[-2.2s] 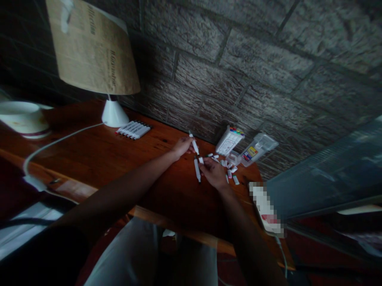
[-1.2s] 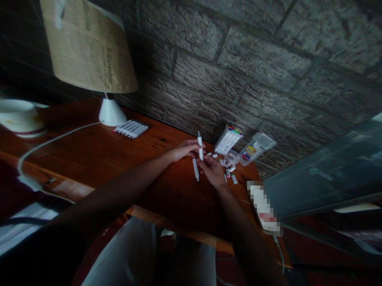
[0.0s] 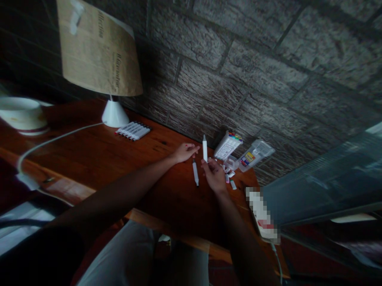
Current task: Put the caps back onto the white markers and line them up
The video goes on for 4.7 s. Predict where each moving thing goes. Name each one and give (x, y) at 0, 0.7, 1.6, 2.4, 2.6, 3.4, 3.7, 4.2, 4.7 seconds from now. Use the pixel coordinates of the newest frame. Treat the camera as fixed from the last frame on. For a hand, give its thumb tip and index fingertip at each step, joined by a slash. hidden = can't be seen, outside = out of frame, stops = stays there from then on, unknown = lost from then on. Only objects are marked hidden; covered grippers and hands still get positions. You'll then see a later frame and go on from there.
white dual-tip marker: (205, 149) (197, 148) (193, 147) (199, 159) (198, 160) (198, 158) (198, 160) (196, 156) (197, 159)
white dual-tip marker: (195, 173) (195, 173) (194, 170) (213, 168) (214, 166) (218, 163) (214, 164) (220, 161) (219, 163)
white marker cap with green end: (206, 160) (202, 166) hidden hidden (204, 172) stops
left hand: (201, 148)/(197, 154) (206, 148)/(201, 156) (200, 142)/(194, 154) (206, 161)/(199, 164) (204, 160)/(200, 163) (203, 157)/(200, 161) stops
right hand: (202, 161)/(201, 164) (198, 165)/(197, 165) (194, 172)/(194, 171) (215, 155)/(210, 161) (205, 159)/(207, 161) (213, 155)/(212, 160) (206, 156)/(205, 163) (216, 154)/(214, 159) (215, 154)/(213, 160)

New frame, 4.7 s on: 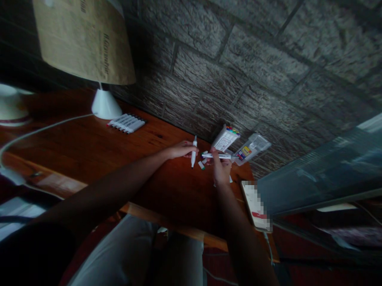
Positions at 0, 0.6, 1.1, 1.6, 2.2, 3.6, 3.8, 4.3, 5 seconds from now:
white dual-tip marker: (194, 152) (194, 152) (190, 145) (193, 146) (193, 146) (191, 140) (191, 141) (195, 143) (198, 148)
white dual-tip marker: (217, 156) (218, 158) (197, 169) stops
white marker cap with green end: (201, 164) (201, 164) hidden hidden hidden (197, 156) (197, 156) (197, 156) (202, 160)
left hand: (198, 150)/(197, 154) (199, 151)/(196, 155) (199, 137)/(190, 148) (202, 140)/(191, 150) (202, 141)/(191, 150) (198, 132)/(192, 143) (197, 132)/(191, 142) (203, 138)/(194, 149) (205, 145)/(196, 157)
right hand: (212, 146)/(210, 152) (215, 148)/(210, 153) (190, 163)/(193, 164) (192, 161)/(192, 164) (198, 164)/(197, 162) (196, 157)/(194, 156) (196, 155)/(194, 156) (194, 157)/(194, 156) (200, 151)/(195, 159)

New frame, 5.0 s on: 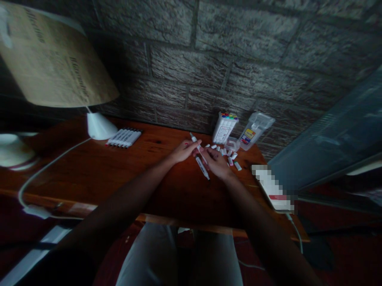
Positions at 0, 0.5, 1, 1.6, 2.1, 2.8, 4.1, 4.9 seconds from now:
white dual-tip marker: (197, 145) (207, 142) (213, 142) (214, 142) (216, 142) (211, 145) (211, 144) (208, 146)
white marker cap with green end: (204, 156) (213, 157) hidden hidden hidden hidden hidden hidden
right hand: (199, 148)/(197, 157) (207, 143)/(207, 145) (214, 137)/(207, 142) (215, 135)/(209, 147) (215, 136)/(212, 148) (210, 140)/(205, 146) stops

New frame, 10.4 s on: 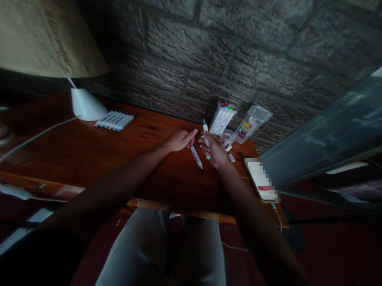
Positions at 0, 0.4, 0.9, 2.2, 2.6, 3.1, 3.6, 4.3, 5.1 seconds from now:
white dual-tip marker: (207, 134) (211, 138) (206, 133) (209, 136) (209, 136) (212, 139) (215, 139) (204, 135) (210, 133)
right hand: (204, 130)/(202, 133) (215, 125)/(206, 138) (202, 132)/(202, 134) (206, 134)/(205, 135) (205, 134)/(205, 133) (210, 134)/(209, 135) (215, 132)/(210, 134) (202, 132)/(200, 136) (212, 125)/(204, 134)

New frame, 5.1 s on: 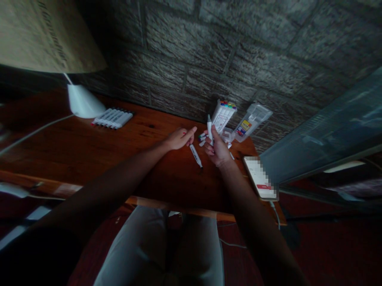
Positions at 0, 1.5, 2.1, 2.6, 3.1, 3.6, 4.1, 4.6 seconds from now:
right hand: (212, 123)/(204, 132) (211, 122)/(206, 138) (209, 124)/(204, 131) (199, 132)/(203, 135) (206, 125)/(199, 130) (223, 120)/(213, 141) (208, 125)/(200, 129) (206, 124)/(208, 138)

